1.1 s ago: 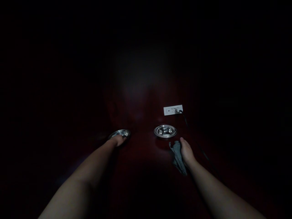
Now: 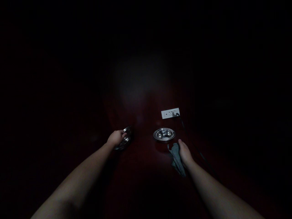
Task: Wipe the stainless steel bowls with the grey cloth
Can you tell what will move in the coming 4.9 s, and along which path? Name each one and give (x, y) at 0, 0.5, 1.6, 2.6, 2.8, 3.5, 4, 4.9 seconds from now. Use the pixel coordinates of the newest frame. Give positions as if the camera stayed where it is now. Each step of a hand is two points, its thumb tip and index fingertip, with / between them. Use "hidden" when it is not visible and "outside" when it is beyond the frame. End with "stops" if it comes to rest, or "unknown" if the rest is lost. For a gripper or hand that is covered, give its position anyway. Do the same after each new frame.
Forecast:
grey cloth: (177, 159) (176, 158) (157, 149) (160, 139) (158, 139) (149, 153) (153, 151) (160, 145)
stainless steel bowl: (125, 135) (147, 140) (142, 142) (144, 151) (144, 150) (138, 154) (139, 154) (142, 148)
left hand: (126, 134)/(126, 136) (150, 147)/(150, 142) (148, 151)/(154, 143) (140, 147)/(144, 149) (139, 145)/(141, 152) (141, 146)/(144, 153) (144, 146)/(148, 150) (140, 145)/(145, 152)
right hand: (178, 139)/(175, 142) (178, 140)/(175, 141) (158, 147)/(157, 138) (162, 144)/(158, 135) (161, 145)/(157, 135) (157, 159)/(148, 148) (156, 152)/(151, 142) (161, 147)/(161, 135)

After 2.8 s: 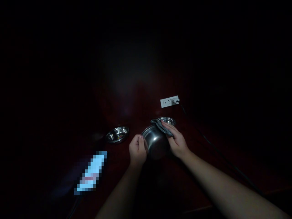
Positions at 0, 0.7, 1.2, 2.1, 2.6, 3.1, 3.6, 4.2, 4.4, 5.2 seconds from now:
grey cloth: (163, 128) (156, 144) (158, 140) (165, 134) (167, 138) (161, 142) (163, 142) (169, 135) (167, 136) (166, 137)
left hand: (142, 136)/(145, 143) (144, 137)/(147, 144) (148, 137)/(152, 140) (143, 136)/(148, 142) (146, 135)/(150, 134) (151, 138)/(155, 144) (154, 140)/(156, 146) (149, 138)/(152, 139) (151, 146)/(152, 137) (147, 138)/(152, 149)
right hand: (167, 134)/(161, 124) (166, 149)/(154, 138) (161, 141)/(156, 131) (166, 136)/(164, 123) (163, 139)/(161, 124) (161, 148)/(155, 131) (161, 147)/(158, 127) (164, 138)/(166, 123) (163, 151)/(164, 123) (162, 146)/(163, 123)

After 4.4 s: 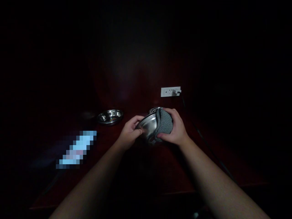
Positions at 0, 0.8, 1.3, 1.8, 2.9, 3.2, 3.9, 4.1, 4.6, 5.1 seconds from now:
grey cloth: (163, 123) (161, 124) (165, 122) (163, 123) (159, 125) (157, 122) (151, 127) (154, 124) (159, 122) (159, 122)
left hand: (145, 131)/(146, 122) (141, 122)/(144, 134) (141, 124)/(144, 130) (143, 129)/(144, 133) (142, 125)/(143, 131) (142, 124)/(143, 129) (141, 124)/(142, 133) (138, 123)/(141, 133) stops
right hand: (156, 137)/(162, 110) (155, 133)/(160, 110) (160, 127)/(165, 110) (156, 133)/(162, 110) (161, 124)/(160, 110) (161, 123)/(159, 113) (154, 129)/(149, 118) (159, 123)/(153, 114) (162, 118)/(159, 111) (162, 118)/(160, 110)

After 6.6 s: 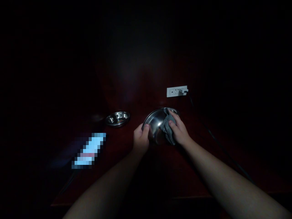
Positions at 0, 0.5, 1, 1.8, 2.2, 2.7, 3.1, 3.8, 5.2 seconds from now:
left hand: (147, 125)/(149, 132) (146, 124)/(148, 133) (146, 124)/(148, 131) (143, 122)/(147, 120) (148, 129)/(151, 126) (146, 126)/(149, 129) (143, 125)/(146, 125) (147, 123)/(148, 121) (142, 123)/(150, 120)
right hand: (169, 122)/(168, 110) (167, 126)/(168, 110) (168, 126)/(167, 110) (169, 122)/(172, 108) (166, 129)/(168, 109) (164, 129)/(166, 114) (167, 124)/(169, 112) (169, 121)/(172, 111) (169, 122)/(171, 111)

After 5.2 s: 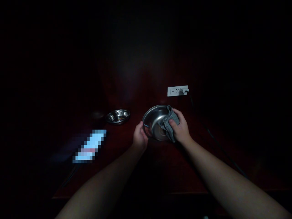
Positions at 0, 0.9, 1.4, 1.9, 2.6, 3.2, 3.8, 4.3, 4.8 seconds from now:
left hand: (143, 121)/(150, 118) (148, 123)/(149, 125) (146, 123)/(150, 122) (147, 123)/(151, 122) (150, 124)/(152, 125) (149, 124)/(152, 124) (151, 123)/(152, 124) (149, 123)/(152, 125) (147, 121)/(150, 122)

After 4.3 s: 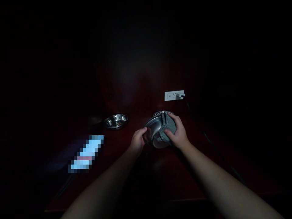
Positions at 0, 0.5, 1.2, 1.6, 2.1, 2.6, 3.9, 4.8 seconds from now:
left hand: (147, 128)/(150, 130) (145, 127)/(148, 128) (148, 127)/(153, 129) (148, 127)/(152, 130) (146, 126)/(151, 125) (145, 125)/(151, 123) (155, 134)/(157, 132) (154, 132)/(156, 134)
right hand: (163, 130)/(168, 114) (165, 128)/(170, 114) (162, 134)/(169, 117) (163, 132)/(168, 118) (166, 129)/(171, 116) (166, 126)/(172, 117) (168, 128)/(172, 117) (172, 124)/(174, 116)

